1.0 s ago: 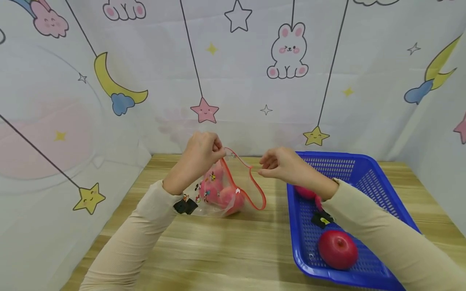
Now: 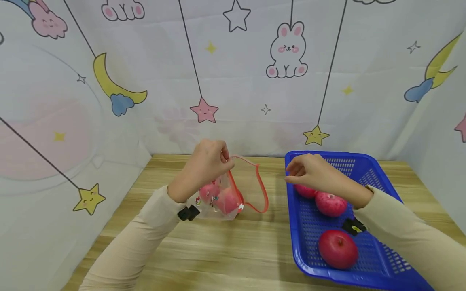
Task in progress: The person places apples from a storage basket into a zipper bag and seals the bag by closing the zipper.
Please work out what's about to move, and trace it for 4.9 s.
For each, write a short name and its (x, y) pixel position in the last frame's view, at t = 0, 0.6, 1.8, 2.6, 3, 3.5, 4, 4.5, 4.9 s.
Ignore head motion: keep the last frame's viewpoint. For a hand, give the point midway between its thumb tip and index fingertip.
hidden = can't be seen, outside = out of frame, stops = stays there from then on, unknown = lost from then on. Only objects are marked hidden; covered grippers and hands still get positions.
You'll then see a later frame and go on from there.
large red apple: (338, 249) (338, 249) (338, 249) (338, 244) (338, 244) (338, 244) (340, 234) (342, 223) (341, 211)
left hand: (224, 161) (229, 172) (228, 169) stops
right hand: (281, 176) (303, 183) (334, 230) (332, 243) (330, 242) (330, 241) (332, 231) (335, 220) (333, 208)

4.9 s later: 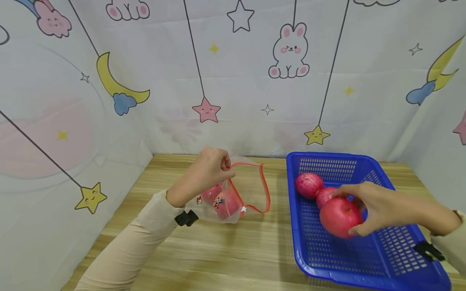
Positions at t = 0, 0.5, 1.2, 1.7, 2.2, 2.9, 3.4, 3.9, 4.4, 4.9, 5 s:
red apple: (227, 204) (227, 203) (227, 203) (227, 202) (227, 203) (227, 203) (241, 197) (241, 197) (241, 195) stops
large red apple: (341, 217) (326, 202) (286, 186) (271, 180) (262, 177) (256, 179) (215, 207) (216, 206) (215, 203) (213, 199) (213, 199)
left hand: (225, 171) (225, 170) (226, 170) (226, 169) (226, 169) (226, 169) (227, 170) (225, 166) (224, 158) (219, 150) (218, 148)
right hand: (333, 213) (319, 201) (282, 183) (267, 179) (258, 175) (253, 177) (257, 173) (266, 171) (281, 167) (296, 163) (300, 162)

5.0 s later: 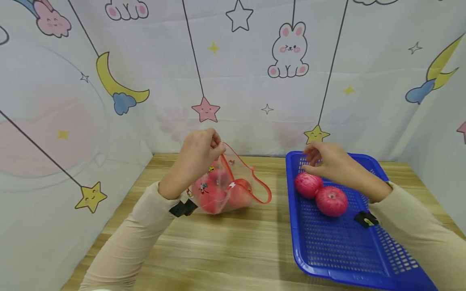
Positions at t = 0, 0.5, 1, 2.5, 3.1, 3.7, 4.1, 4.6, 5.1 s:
clear zipper bag with orange trim: (227, 184) (230, 187) (232, 191) (234, 196) stops
large red apple: (212, 198) (214, 203) (212, 206) stops
streaked red apple: (332, 201) (332, 201) (332, 201) (331, 196) (332, 196) (335, 195) (338, 193) (338, 188) (337, 185)
left hand: (217, 147) (220, 152) (227, 160) (234, 172) stops
right hand: (299, 162) (318, 171) (324, 184) (324, 200) (326, 198) (330, 196) (331, 193) (329, 188) (326, 185)

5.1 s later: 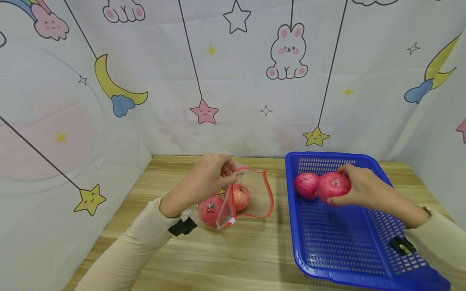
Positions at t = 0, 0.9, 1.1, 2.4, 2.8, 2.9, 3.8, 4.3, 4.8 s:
streaked red apple: (334, 188) (329, 185) (328, 185) (302, 184) (291, 185) (287, 185) (261, 193) (254, 197) (237, 200)
right hand: (325, 187) (320, 184) (319, 184) (294, 183) (284, 184) (280, 183) (255, 192) (248, 194) (240, 192)

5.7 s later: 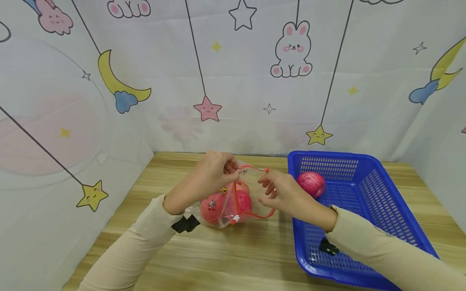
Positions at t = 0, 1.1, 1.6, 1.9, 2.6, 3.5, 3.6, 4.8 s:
right hand: (255, 191) (271, 184) (286, 177) (292, 175) (303, 174) (302, 179) (302, 180) (303, 183)

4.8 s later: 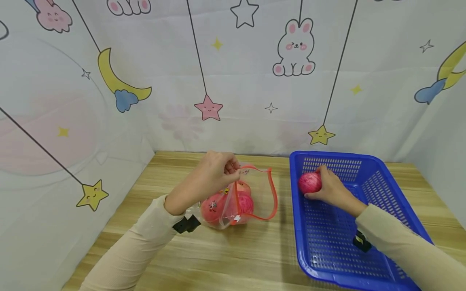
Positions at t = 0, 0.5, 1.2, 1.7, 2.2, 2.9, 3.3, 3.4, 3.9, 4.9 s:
streaked red apple: (311, 184) (311, 178) (316, 168) (316, 167) (310, 169) (290, 184) (278, 190) (275, 190) (267, 194) (263, 190)
right hand: (305, 183) (307, 177) (311, 168) (311, 166) (304, 169) (284, 182) (273, 189) (270, 190) (264, 191) (264, 192)

